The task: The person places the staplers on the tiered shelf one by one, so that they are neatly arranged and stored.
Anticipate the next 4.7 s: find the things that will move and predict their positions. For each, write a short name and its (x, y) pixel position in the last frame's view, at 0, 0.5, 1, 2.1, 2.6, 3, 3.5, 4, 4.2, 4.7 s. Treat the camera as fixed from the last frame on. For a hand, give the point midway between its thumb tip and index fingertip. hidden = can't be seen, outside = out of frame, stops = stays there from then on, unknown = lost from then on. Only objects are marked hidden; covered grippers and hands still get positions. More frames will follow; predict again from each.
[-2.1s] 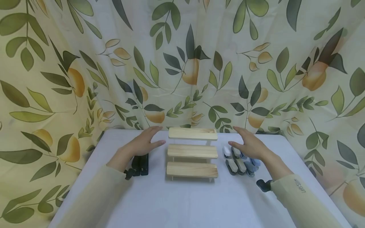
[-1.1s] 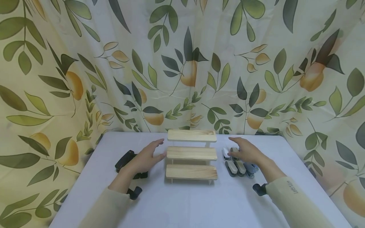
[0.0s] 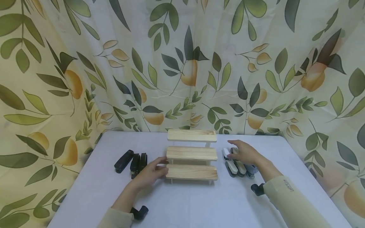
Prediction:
small white stapler: (226, 153) (226, 153) (226, 153) (226, 152) (226, 152) (225, 152) (225, 149) (226, 146) (226, 144) (225, 140)
left hand: (176, 163) (178, 170) stops
right hand: (233, 149) (233, 150) (230, 150) (230, 153) (230, 153) (229, 153) (228, 148) (229, 145) (229, 143) (229, 139)

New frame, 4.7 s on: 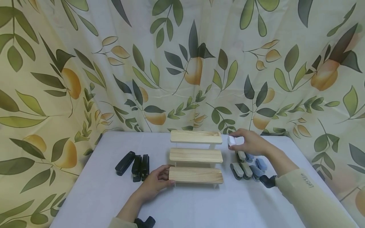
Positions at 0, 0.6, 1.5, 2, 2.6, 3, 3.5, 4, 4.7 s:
small white stapler: (231, 141) (229, 135) (223, 132) (218, 132) (215, 132) stops
right hand: (235, 141) (233, 135) (227, 132) (222, 132) (218, 132) (217, 132) (217, 132) stops

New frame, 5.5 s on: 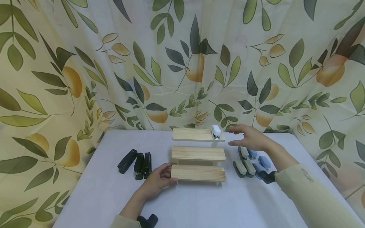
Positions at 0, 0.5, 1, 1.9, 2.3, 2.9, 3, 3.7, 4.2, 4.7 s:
small cream and olive stapler: (243, 153) (243, 153) (243, 153) (243, 152) (243, 152) (243, 152) (243, 152) (241, 151) (240, 150) (238, 147)
right hand: (234, 136) (240, 141) (245, 146) (248, 152) (248, 152) (247, 152) (247, 152) (245, 150) (244, 149) (241, 145)

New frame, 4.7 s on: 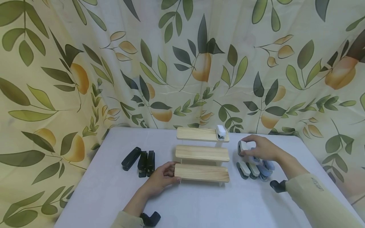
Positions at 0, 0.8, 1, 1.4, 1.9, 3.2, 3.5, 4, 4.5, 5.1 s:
small cream and olive stapler: (242, 148) (240, 139) (239, 137) (237, 133) (234, 128) (213, 127) (212, 128) stops
right hand: (246, 146) (244, 138) (243, 136) (241, 133) (238, 129) (218, 126) (216, 127) stops

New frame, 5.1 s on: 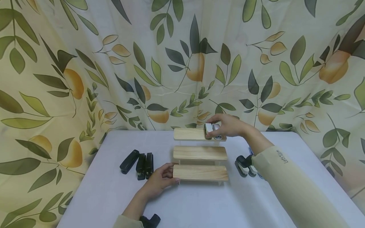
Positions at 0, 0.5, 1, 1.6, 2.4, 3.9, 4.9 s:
right hand: (212, 129) (214, 126) (221, 122) (236, 127) (244, 140) (246, 166) (246, 167)

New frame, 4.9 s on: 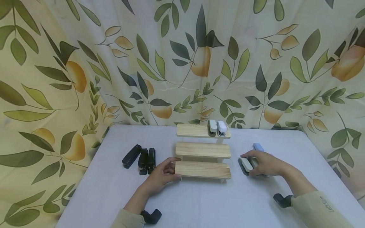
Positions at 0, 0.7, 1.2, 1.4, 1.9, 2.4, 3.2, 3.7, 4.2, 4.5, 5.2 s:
small cream and olive stapler: (245, 165) (245, 165) (244, 165) (243, 164) (245, 160) (245, 155) (244, 144) (241, 134) (238, 128) (234, 125) (227, 121)
right hand: (250, 165) (250, 166) (248, 164) (248, 163) (248, 158) (248, 153) (248, 143) (246, 133) (241, 127) (238, 124) (231, 121)

